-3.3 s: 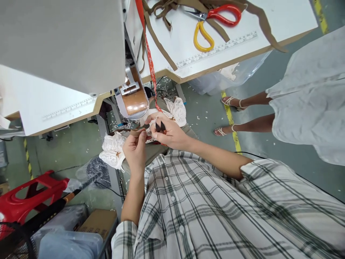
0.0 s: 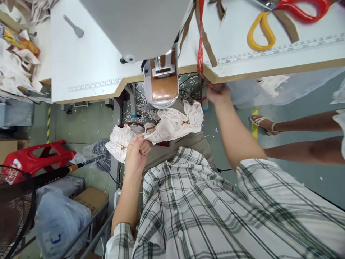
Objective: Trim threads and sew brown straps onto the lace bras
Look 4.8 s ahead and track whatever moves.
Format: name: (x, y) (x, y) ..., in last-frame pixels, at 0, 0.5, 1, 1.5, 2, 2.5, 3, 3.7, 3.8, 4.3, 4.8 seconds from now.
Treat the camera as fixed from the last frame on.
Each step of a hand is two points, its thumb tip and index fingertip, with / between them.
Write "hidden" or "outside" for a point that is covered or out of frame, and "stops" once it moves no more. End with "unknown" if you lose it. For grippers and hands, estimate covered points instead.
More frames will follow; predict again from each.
black thread snips on red cord: hidden (243, 120) (158, 148) (158, 148) (160, 147) (161, 147) (161, 146) (162, 148) (162, 148) (166, 147) (169, 147)
white lace bra with brown straps: (168, 127) (165, 140) (172, 131) (173, 132) (175, 131) (176, 131) stops
left hand: (145, 137)/(143, 143) (143, 151)/(143, 154) (148, 145)/(149, 146) (150, 144)/(152, 146) (152, 144)/(153, 146) (153, 144)/(153, 146) (153, 144)/(154, 145) (155, 145)/(155, 148) (155, 145)/(155, 148) (156, 147)/(154, 150) (157, 149)/(156, 151)
right hand: (214, 73)/(204, 79) (233, 113)/(229, 112) (157, 147)/(160, 156) (159, 145)/(165, 156) (160, 145)/(166, 155) (161, 145)/(164, 154) (162, 143)/(166, 154) (160, 144)/(162, 152) (159, 144)/(162, 152) (158, 147)/(163, 154) (160, 148)/(163, 155)

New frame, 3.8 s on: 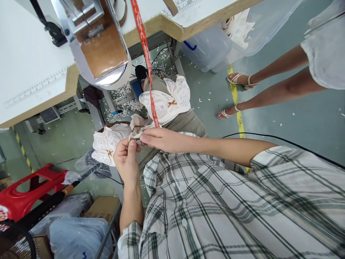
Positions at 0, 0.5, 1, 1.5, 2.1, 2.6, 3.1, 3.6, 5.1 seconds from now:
black thread snips on red cord: (143, 141) (147, 139) (150, 137) (154, 134) (146, 133) (137, 140) (138, 138) (139, 134) (150, 115)
white lace bra with brown straps: (155, 114) (154, 115) (156, 114) (154, 115) (148, 116) (145, 120) (145, 117) (146, 114) (143, 118)
left hand: (134, 140)/(136, 143) (135, 143)/(136, 146) (137, 144)/(139, 147) (132, 145)/(135, 151) (134, 145)/(137, 143) (127, 141)/(131, 139) (128, 140)/(132, 137) (130, 139)/(134, 138) (126, 138)/(131, 139)
right hand: (138, 138)/(145, 146) (137, 142)/(146, 148) (141, 142)/(147, 148) (144, 146)/(148, 141) (138, 143)/(141, 141) (138, 144)/(142, 148) (137, 140)/(144, 146) (138, 137)/(145, 143) (144, 127)/(146, 126)

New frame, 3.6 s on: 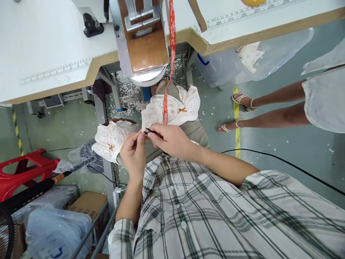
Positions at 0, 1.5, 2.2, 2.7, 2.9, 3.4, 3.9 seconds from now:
black thread snips on red cord: (151, 132) (167, 115) (153, 129) (156, 130) (159, 131) (163, 132) (160, 131)
left hand: (142, 135)/(145, 135) (137, 134)/(141, 135) (141, 133)/(144, 136) (146, 135)/(147, 133) (147, 140)/(151, 137) (150, 136)/(152, 138) (150, 137)/(152, 137)
right hand: (150, 135)/(155, 141) (159, 125)/(161, 125) (151, 130)/(155, 133) (150, 132)/(150, 131) (152, 129)/(154, 131) (155, 134)/(156, 134) (152, 131)/(154, 132)

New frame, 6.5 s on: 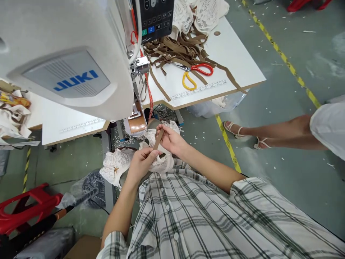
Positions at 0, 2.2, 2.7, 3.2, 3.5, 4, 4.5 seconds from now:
white lace bra with brown straps: (161, 155) (150, 131) (150, 130) (150, 130) (146, 131) (144, 135) (142, 134)
left hand: (158, 150)/(158, 158) (144, 135)/(141, 119) (144, 135)/(141, 120) (144, 137)/(139, 123) (138, 137)/(130, 125) (125, 129)/(127, 131) (120, 129)/(121, 128)

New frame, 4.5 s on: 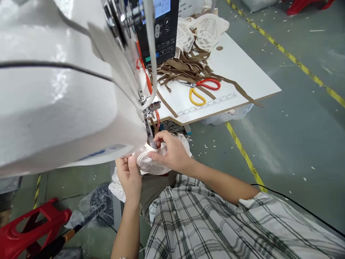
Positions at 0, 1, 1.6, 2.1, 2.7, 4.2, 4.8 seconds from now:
white lace bra with brown straps: (153, 160) (236, 217) (250, 239) (238, 223) (234, 226) (274, 257) (159, 179)
white lace bra with brown straps: (117, 186) (117, 186) (117, 186) (117, 186) (117, 186) (117, 186) (126, 185)
left hand: (130, 156)/(131, 153) (178, 182)/(183, 181) (179, 195)/(189, 207) (181, 196)/(189, 206) (182, 200)/(191, 212) (171, 178)/(169, 168) (134, 195)/(127, 188)
right hand: (148, 155)/(155, 143) (186, 173)/(183, 174) (194, 184)/(191, 186) (196, 184)/(192, 187) (200, 189)/(196, 191) (227, 210)/(208, 203) (181, 162)/(178, 154)

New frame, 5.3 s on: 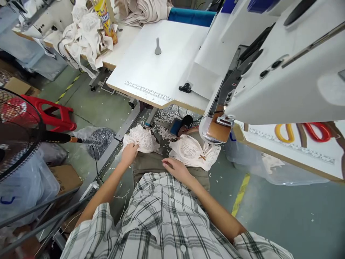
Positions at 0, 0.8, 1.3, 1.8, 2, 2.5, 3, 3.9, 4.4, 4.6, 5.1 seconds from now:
white lace bra with brown straps: (140, 140) (159, 159) (171, 161) (171, 156) (171, 152) (170, 157) (170, 158) (153, 156) (145, 163) (145, 162) (150, 159)
left hand: (137, 150)/(139, 147) (151, 164)/(152, 154) (170, 156)/(172, 159) (167, 156)/(165, 156) (165, 156)/(163, 157) (165, 157)/(162, 158) (164, 158)/(162, 160) (144, 142)/(145, 142) (132, 155)/(134, 145) (134, 155)/(137, 144) (143, 158)/(143, 141)
right hand: (164, 165)/(162, 163) (163, 149)/(161, 152) (168, 160)/(165, 146) (176, 168)/(173, 165) (176, 175)/(174, 173) (175, 176)/(170, 175) (173, 177)/(170, 175) (181, 168)/(178, 166) (176, 154)/(175, 152) (175, 152)/(172, 151) (171, 149)/(168, 149)

